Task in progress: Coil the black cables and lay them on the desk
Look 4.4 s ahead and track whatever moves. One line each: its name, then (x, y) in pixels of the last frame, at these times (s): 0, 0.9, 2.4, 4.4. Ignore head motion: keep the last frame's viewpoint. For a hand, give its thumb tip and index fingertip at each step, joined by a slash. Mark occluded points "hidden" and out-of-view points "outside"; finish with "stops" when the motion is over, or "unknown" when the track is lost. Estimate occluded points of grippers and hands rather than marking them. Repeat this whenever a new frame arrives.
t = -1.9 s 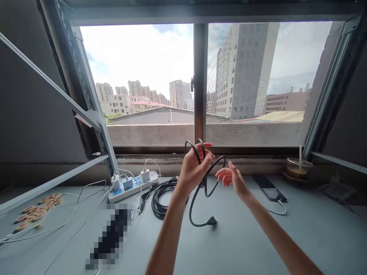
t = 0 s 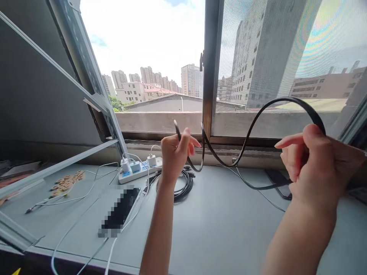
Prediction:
black cable: (241, 149) (216, 158) (233, 157) (233, 137)
left hand: (191, 127)/(200, 148) (204, 131)/(199, 162) (212, 149)/(213, 127) (227, 146)/(232, 145)
right hand: (301, 130)/(278, 149) (214, 145)/(215, 155) (243, 137)/(240, 128) (249, 141)/(260, 146)

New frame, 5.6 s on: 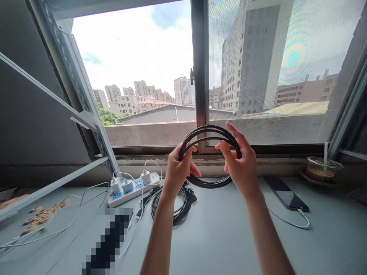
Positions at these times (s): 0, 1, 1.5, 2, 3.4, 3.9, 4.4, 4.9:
black cable: (210, 156) (216, 165) (211, 169) (202, 162) (204, 176) (212, 185) (214, 191) (214, 192)
left hand: (194, 143)/(194, 152) (189, 142)/(182, 173) (201, 150)/(183, 174) (177, 152)/(172, 180) (192, 149)/(183, 168) (211, 192)/(202, 187) (212, 206)/(202, 190) (196, 198)/(202, 198)
right hand: (220, 143)/(224, 125) (231, 145)/(228, 137) (227, 152)/(230, 140) (226, 154)/(221, 152) (214, 166)/(213, 150) (218, 169)/(217, 169) (221, 182)/(223, 181) (223, 184)/(225, 181)

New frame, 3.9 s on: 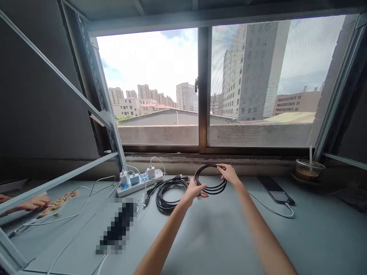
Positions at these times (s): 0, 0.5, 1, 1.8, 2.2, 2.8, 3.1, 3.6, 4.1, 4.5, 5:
black cable: (210, 180) (212, 187) stops
left hand: (209, 184)/(201, 181) (210, 198)/(201, 185) (197, 187)/(202, 187) (188, 246)/(192, 246) (187, 244)/(191, 245) (196, 189)/(197, 194) (190, 184)/(188, 193) (188, 184)/(186, 193) (185, 184)/(184, 194) (182, 184)/(182, 193) (190, 191)/(184, 197)
right hand: (216, 166)/(216, 166) (219, 179)/(220, 179) (220, 180)/(223, 178) (215, 192)/(217, 193) (216, 193)/(218, 195) (214, 215)/(209, 214) (212, 214)/(208, 214) (212, 213)/(209, 214) (211, 208)/(209, 209) (210, 209)/(207, 209) (208, 209)/(206, 209)

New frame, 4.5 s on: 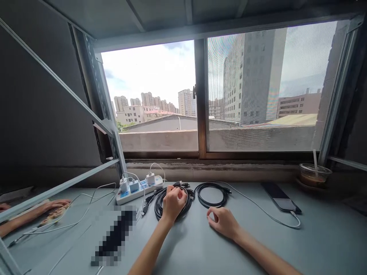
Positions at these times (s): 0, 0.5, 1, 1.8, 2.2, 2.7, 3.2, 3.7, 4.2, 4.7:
black cable: (170, 202) (170, 202) (172, 200) (151, 175) (166, 192) (187, 195) (202, 164) (183, 156) (198, 159) (203, 173)
left hand: (182, 191)/(181, 200) (190, 199)/(184, 205) (183, 197)/(182, 207) (152, 180)/(160, 184) (164, 180)/(176, 192) (198, 185)/(201, 178) (202, 148)/(204, 144) (178, 145)/(182, 146) (154, 142)/(159, 142) (175, 146)/(183, 166)
right hand: (210, 218)/(208, 218) (209, 218)/(206, 218) (209, 218)/(207, 219) (216, 214)/(217, 217) (225, 207)/(232, 216) (224, 205)/(230, 215) (196, 177)/(194, 170) (195, 149)/(196, 152) (264, 136)/(259, 134) (233, 143)/(235, 159)

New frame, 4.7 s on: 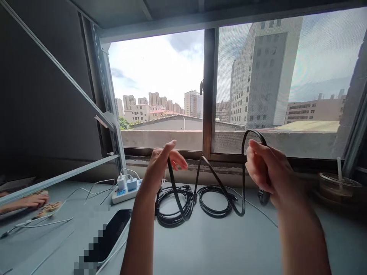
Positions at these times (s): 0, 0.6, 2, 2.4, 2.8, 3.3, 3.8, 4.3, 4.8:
black cable: (209, 176) (217, 184) (229, 179) (229, 171) (239, 154) (213, 153) (223, 173) (228, 163) (228, 152)
left hand: (177, 141)/(185, 165) (203, 152)/(215, 147) (216, 148)/(218, 161) (217, 152)/(202, 142) (220, 153)/(224, 158) (191, 140)/(193, 154) (206, 147)/(205, 158) (235, 179)/(243, 213) (211, 151)/(215, 152)
right hand: (250, 139)/(251, 161) (219, 170)/(217, 161) (221, 168)/(222, 159) (237, 144)/(231, 144) (253, 144)/(246, 145) (222, 151)/(236, 132) (224, 153)/(221, 139) (233, 164)/(227, 170) (245, 144)/(251, 125)

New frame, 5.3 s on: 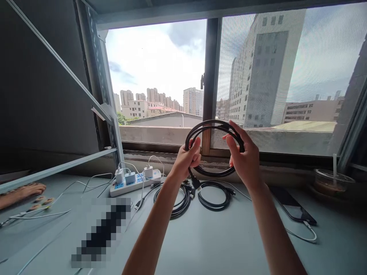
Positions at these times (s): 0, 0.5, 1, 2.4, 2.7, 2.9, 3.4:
black cable: (213, 149) (217, 155) (220, 158) (202, 157) (203, 166) (205, 172) (214, 190)
left hand: (205, 138)/(195, 151) (195, 134)/(193, 153) (205, 135)/(209, 138) (185, 137)/(179, 157) (191, 145)/(188, 161) (194, 150)/(191, 166) (206, 181)/(202, 183)
right hand: (227, 136)/(228, 123) (231, 136)/(227, 130) (229, 137)/(226, 131) (208, 146)/(211, 158) (198, 154)/(203, 153) (206, 156)/(217, 147) (216, 174)/(218, 174)

